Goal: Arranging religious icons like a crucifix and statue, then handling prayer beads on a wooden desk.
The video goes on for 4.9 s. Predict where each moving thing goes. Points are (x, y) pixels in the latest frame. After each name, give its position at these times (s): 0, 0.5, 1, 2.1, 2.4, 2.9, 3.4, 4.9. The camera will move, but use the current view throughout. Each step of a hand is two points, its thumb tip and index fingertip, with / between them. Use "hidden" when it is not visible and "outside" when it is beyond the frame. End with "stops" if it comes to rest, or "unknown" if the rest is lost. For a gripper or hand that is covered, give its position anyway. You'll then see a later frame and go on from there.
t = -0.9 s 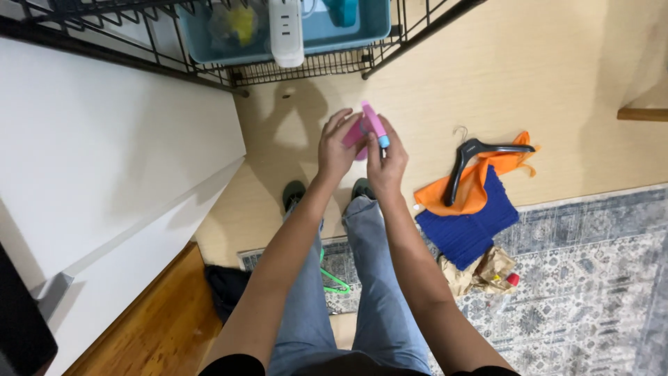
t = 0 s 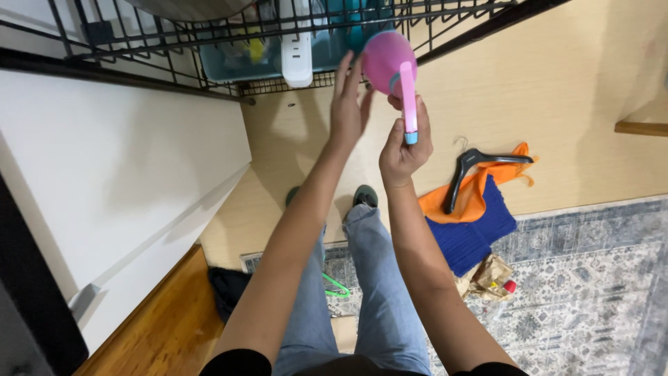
pink spray bottle: (394, 73) (400, 53) (425, 61) (398, 55) (400, 70) (435, 72) (416, 23) outside
blue plastic bin with supplies: (295, 44) (311, 33) (300, 36) (289, 45) (289, 45) (306, 48) (289, 46) (272, 28)
left hand: (374, 90)/(360, 55) (344, 71)/(344, 59) (340, 65)/(333, 58) (371, 95)/(361, 81) (370, 87)/(362, 84) (377, 89)/(371, 70) (344, 76)/(343, 71) (372, 81)/(369, 52)
right hand: (398, 117)/(416, 95) (399, 114)/(416, 90) (425, 115)/(444, 94) (401, 78)/(418, 58) (404, 93)/(419, 75) (426, 127)/(448, 107) (409, 97)/(430, 76) (386, 36)/(395, 8)

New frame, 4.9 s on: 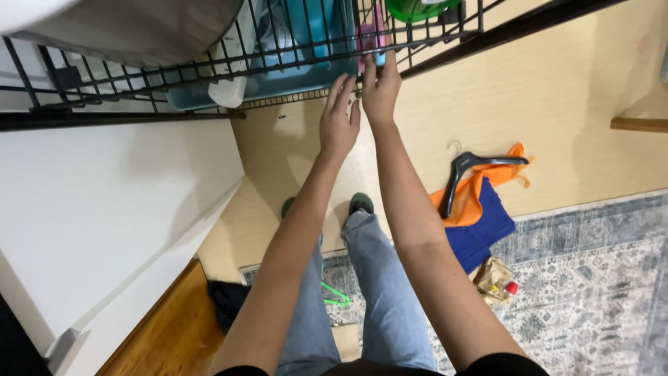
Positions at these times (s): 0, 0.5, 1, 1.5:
pink spray bottle: (372, 38) (165, 110) stops
left hand: (356, 106)/(353, 79) (347, 130)/(336, 102) (279, 247)/(259, 228) (202, 314)/(174, 300)
right hand: (370, 63)/(378, 38) (351, 117)/(364, 92) (268, 247)/(263, 225) (191, 312)/(173, 298)

